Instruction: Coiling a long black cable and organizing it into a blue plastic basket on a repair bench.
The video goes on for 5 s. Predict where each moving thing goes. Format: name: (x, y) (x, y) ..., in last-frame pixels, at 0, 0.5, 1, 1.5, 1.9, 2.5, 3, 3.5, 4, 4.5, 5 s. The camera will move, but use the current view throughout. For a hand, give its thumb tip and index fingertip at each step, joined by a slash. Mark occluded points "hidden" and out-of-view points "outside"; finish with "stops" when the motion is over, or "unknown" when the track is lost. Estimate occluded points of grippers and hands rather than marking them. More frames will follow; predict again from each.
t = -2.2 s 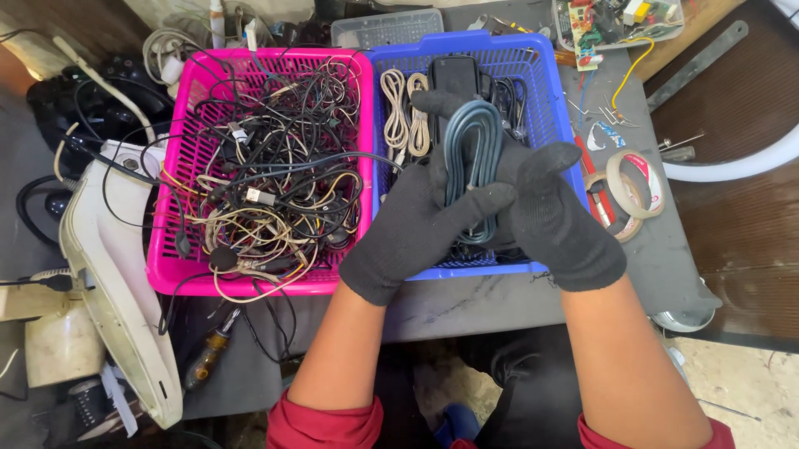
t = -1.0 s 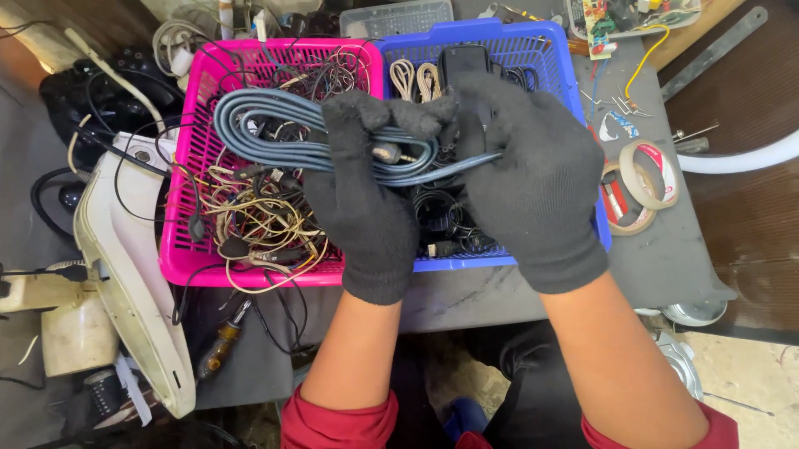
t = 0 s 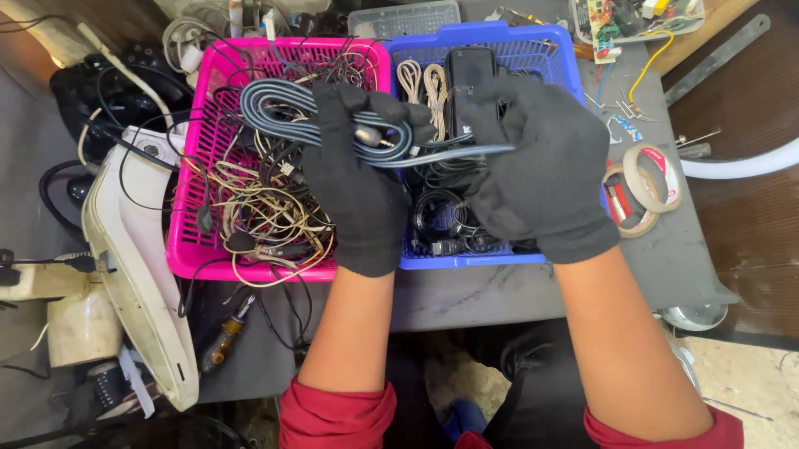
coiled blue-gray flat cable: (331, 125) (300, 130) (307, 126) (295, 125) (297, 127) (285, 145) (312, 136) (345, 125) (358, 119) stops
left hand: (325, 93)/(364, 104) (279, 103)/(321, 110) (294, 97)/(337, 108) (282, 100)/(323, 107) (281, 102)/(321, 110) (259, 119)/(298, 115) (290, 110)/(349, 111) (361, 100)/(397, 121) (370, 96)/(407, 115) (384, 101)/(409, 120) (379, 97)/(403, 109)
right hand: (473, 102)/(486, 91) (553, 85)/(537, 24) (531, 104)/(515, 103) (505, 132)/(502, 163) (512, 88)/(513, 137) (428, 196)/(402, 118) (431, 149)/(414, 119) (431, 127)/(433, 81) (451, 140)/(435, 126) (452, 120)/(428, 111) (432, 146)/(430, 150)

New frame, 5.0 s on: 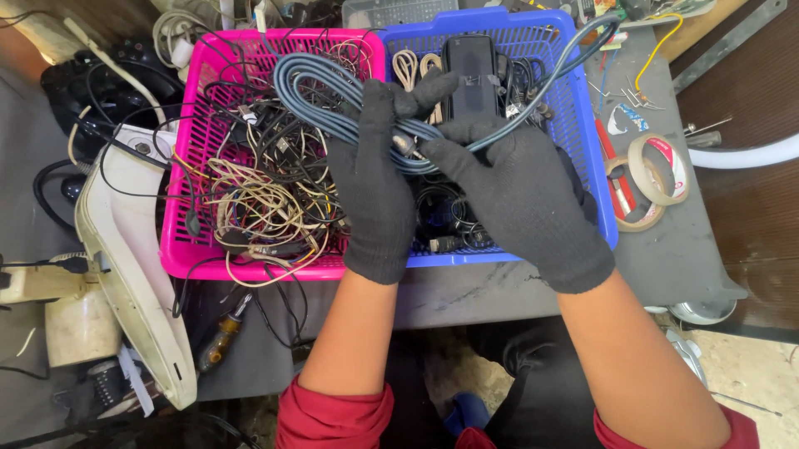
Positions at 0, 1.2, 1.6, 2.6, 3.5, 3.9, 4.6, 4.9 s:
coiled blue-gray flat cable: (357, 115) (350, 117) (367, 119) (358, 116) (354, 111) (419, 123) (448, 125) (417, 115)
left hand: (373, 92)/(399, 105) (369, 99)/(398, 110) (397, 104)/(419, 112) (382, 97)/(402, 110) (370, 89)/(395, 108) (447, 138)/(463, 140) (472, 129)/(483, 145) (443, 106)/(466, 118)
right hand: (429, 144)/(429, 147) (422, 150)/(427, 172) (425, 158)/(408, 123) (419, 150)/(409, 140) (433, 223)/(476, 250) (371, 101)/(381, 25) (407, 70)/(415, 87) (442, 43)/(427, 29)

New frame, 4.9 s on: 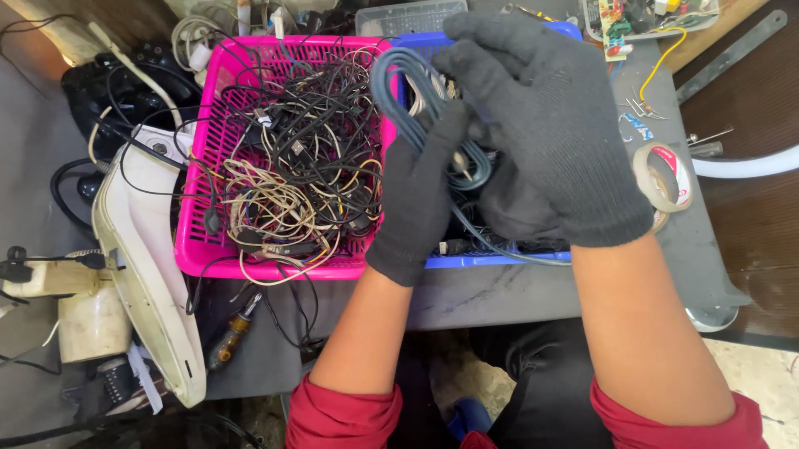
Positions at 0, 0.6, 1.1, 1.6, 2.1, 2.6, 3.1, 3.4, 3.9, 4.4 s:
coiled blue-gray flat cable: (429, 121) (311, 141) (339, 140) (388, 128) (457, 122) (462, 123) (485, 127) (494, 152) (477, 154) (427, 144)
left hand: (455, 112)/(476, 125) (303, 113)/(364, 93) (349, 113)/(387, 122) (409, 113)/(437, 134) (474, 117)/(477, 105) (485, 125)/(482, 107) (483, 153)/(479, 132) (458, 164)/(464, 159) (441, 160)/(446, 156) (392, 160)/(397, 152)
right hand: (457, 52)/(442, 40) (444, 157)/(433, 118) (451, 132)/(435, 105) (476, 106)/(456, 98) (505, 90)/(519, 130) (489, 84)/(506, 132) (501, 82)/(519, 119) (520, 57)/(535, 116) (525, 67)/(534, 119) (497, 80)/(483, 65)

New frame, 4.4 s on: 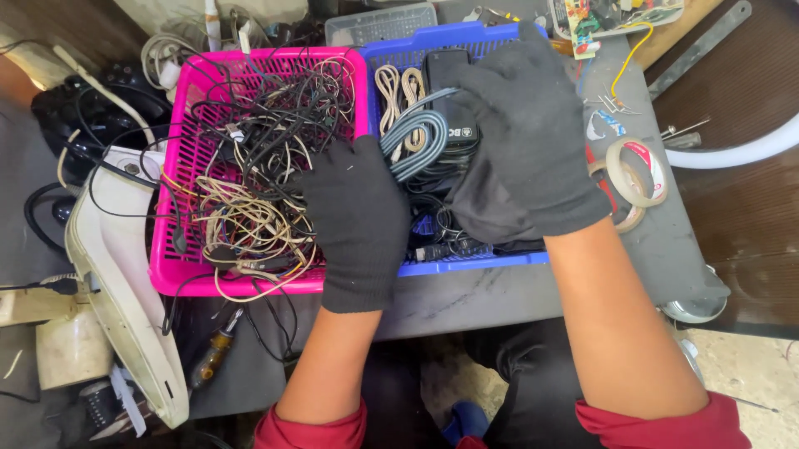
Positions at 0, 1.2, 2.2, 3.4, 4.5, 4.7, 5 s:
coiled blue-gray flat cable: (397, 150) (403, 145) (394, 131) (430, 138) (426, 174) (422, 176) (413, 166)
left hand: (365, 167)/(370, 159) (367, 158)/(373, 154) (370, 142)/(360, 148) (412, 155)/(391, 136) (455, 209)/(453, 158) (441, 209)/(436, 159) (427, 188)/(413, 216)
right hand: (458, 84)/(444, 70) (466, 96)/(458, 113) (382, 141)/(410, 139) (399, 102)/(410, 132) (387, 165)/(390, 163) (387, 167)/(381, 171) (404, 152)/(389, 109)

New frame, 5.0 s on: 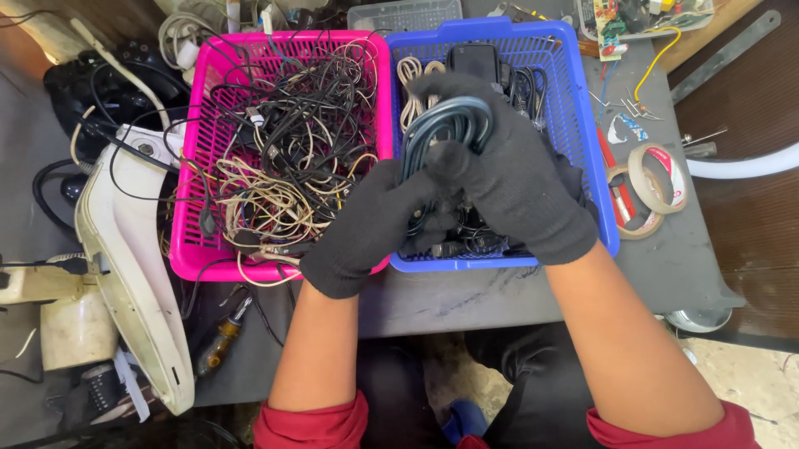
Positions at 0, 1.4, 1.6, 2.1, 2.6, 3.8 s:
left hand: (450, 184)/(434, 211) (459, 194)/(429, 219) (460, 190)/(431, 218) (456, 187)/(432, 212) (448, 191)/(452, 210) (452, 187)/(426, 219)
right hand: (437, 144)/(416, 101) (477, 88)/(462, 93) (478, 88)/(459, 97) (482, 91)/(461, 93) (455, 99)/(451, 99) (437, 116)/(431, 105)

